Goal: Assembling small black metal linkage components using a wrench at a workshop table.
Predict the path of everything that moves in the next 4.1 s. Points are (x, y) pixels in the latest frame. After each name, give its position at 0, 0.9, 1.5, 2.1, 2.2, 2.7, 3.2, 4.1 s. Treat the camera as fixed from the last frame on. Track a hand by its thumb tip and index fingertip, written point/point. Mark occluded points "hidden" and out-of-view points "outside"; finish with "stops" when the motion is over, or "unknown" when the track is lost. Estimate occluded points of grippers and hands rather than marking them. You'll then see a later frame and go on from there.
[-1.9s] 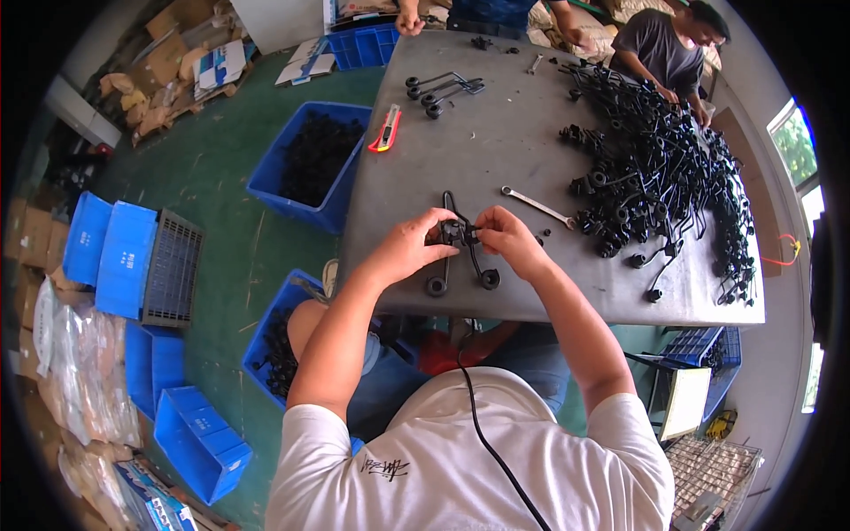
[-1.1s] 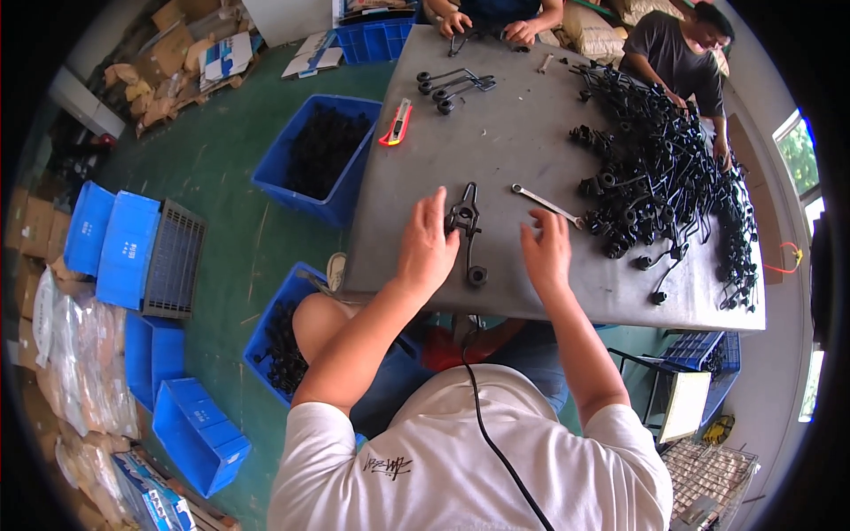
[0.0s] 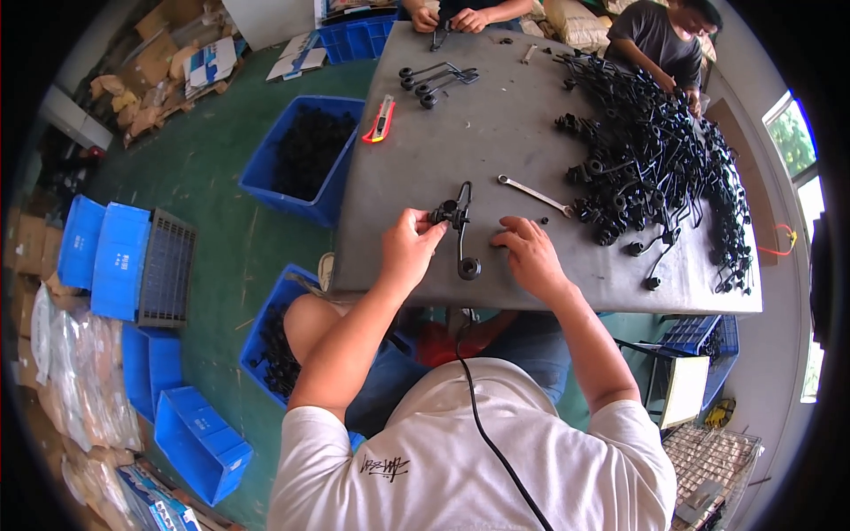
black wire linkage with clamp: (460, 220) (467, 228) (470, 231) (474, 233) stops
small black nut: (545, 220) (545, 220) (544, 221) (485, 235) stops
left hand: (444, 223)/(430, 220) (455, 229)/(444, 229) (455, 230)/(445, 230) (459, 234)/(449, 234) stops
right hand: (505, 249)/(498, 236) (475, 236)/(479, 221) (547, 226)/(557, 213) (487, 243)/(490, 231) (488, 242)/(490, 232) (487, 246)/(488, 233) (483, 247)/(487, 234) (493, 241)/(492, 233)

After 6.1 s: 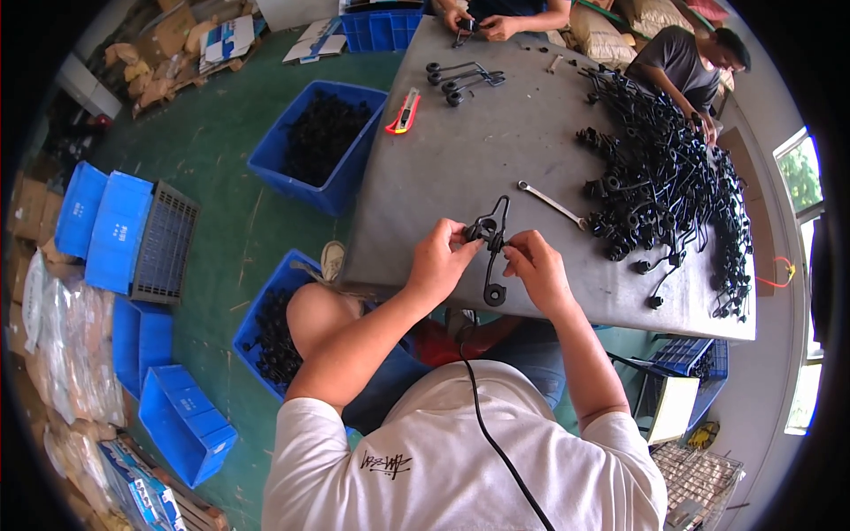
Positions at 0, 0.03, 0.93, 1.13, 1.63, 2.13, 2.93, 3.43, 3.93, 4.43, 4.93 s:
black wire linkage with clamp: (493, 239) (493, 239) (494, 240) (494, 240) (490, 239) (490, 237) (472, 217) (474, 217) (473, 216) (466, 217) (287, 203)
silver wrench: (551, 203) (551, 203) (551, 203) (551, 203) (551, 203) (551, 203) (539, 198) (525, 260) (509, 262) (506, 194) (513, 190)
left hand: (479, 241)/(464, 231) (479, 242)/(464, 231) (480, 243)/(466, 233) (479, 243)/(464, 234) (476, 239)/(462, 231) (477, 240)/(462, 232) (462, 229)/(443, 211) (461, 230)/(443, 210) (459, 232)/(444, 211) (453, 232)/(441, 210) (282, 218)/(268, 209)
right hand: (507, 252)/(513, 248) (507, 252)/(512, 247) (516, 242)/(511, 258) (515, 241)/(508, 260) (499, 248)/(505, 251) (500, 239)/(509, 244) (545, 206)/(545, 196) (513, 250)/(513, 241) (503, 253)/(503, 244) (506, 183)/(500, 194) (622, 229)/(627, 222)

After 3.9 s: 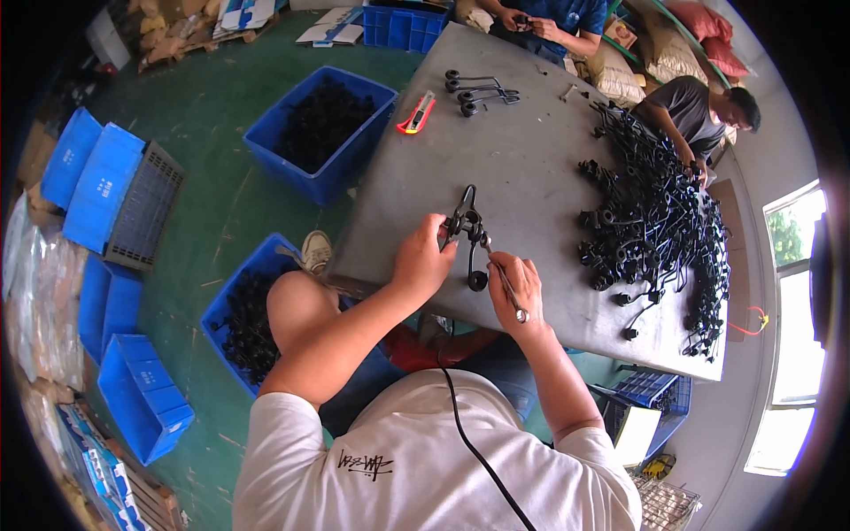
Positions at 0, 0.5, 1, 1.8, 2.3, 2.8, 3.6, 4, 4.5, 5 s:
black wire linkage with clamp: (470, 228) (462, 228) (285, 184) hidden hidden hidden hidden hidden hidden hidden
silver wrench: (503, 279) (505, 212) (513, 209) (513, 209) (513, 209) (513, 209) (513, 209) (513, 209) (522, 202) (563, 221)
black V-shaped wire linkage: hidden hidden hidden (666, 204) (686, 200) (621, 131) (442, 208) (419, 194) (417, 187) (417, 187)
black clamp with bolt: hidden hidden hidden hidden hidden hidden hidden (525, 199) (462, 219) (505, 237)
left hand: (453, 242)/(442, 218) (447, 241)/(439, 217) (278, 198)/(264, 187) (185, 251)/(169, 239) (496, 188)/(497, 146) (520, 226)/(509, 195) (435, 201)/(430, 203) (410, 189)/(401, 171) (449, 215)/(462, 194) (493, 231)/(495, 217)
right hand: (496, 269)/(497, 260) (505, 201)/(497, 211) (609, 262)/(615, 256) (677, 234)/(673, 236) (688, 222)/(686, 224) (625, 176)/(624, 178) (581, 236)/(582, 228) (536, 217)/(525, 199) (509, 237)/(505, 218) (506, 244)/(516, 233)

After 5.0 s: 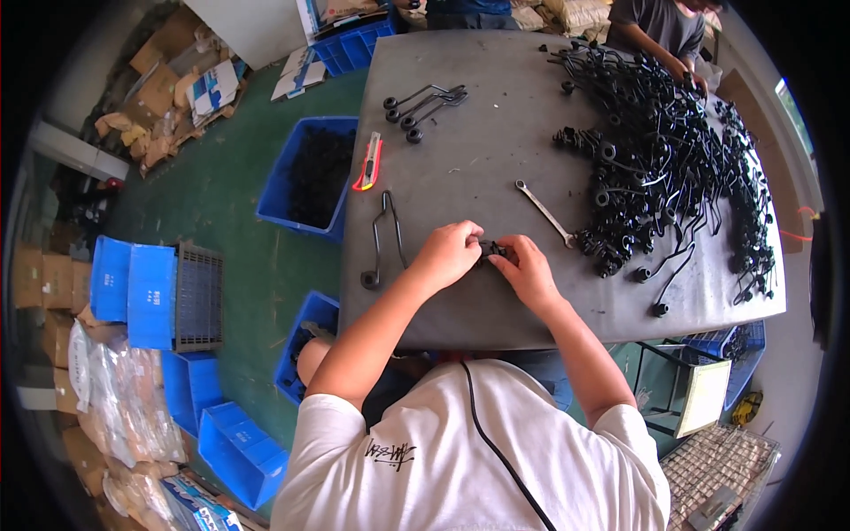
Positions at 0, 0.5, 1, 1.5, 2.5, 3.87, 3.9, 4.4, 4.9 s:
black V-shaped wire linkage: (388, 239) (388, 239) (388, 239) (388, 239) (396, 233) (443, 261) stops
black clamp with bolt: (490, 250) (486, 248) (488, 252) (493, 253) (483, 253) (443, 257) (443, 257) (434, 254) (436, 254)
left hand: (476, 249)/(476, 232) (482, 259)/(484, 235) (481, 260)/(483, 237) (483, 260)/(488, 238) (396, 247)/(375, 220) (438, 277)/(430, 250) (440, 277)/(431, 250) (430, 267)/(420, 252) (435, 270)/(421, 251)
right hand: (491, 258)/(501, 241) (511, 249)/(516, 239) (501, 261)/(507, 249) (511, 258)/(511, 248) (482, 264)/(486, 235) (455, 260)/(445, 239) (456, 259)/(446, 239) (450, 253)/(443, 234) (450, 257)/(445, 232)

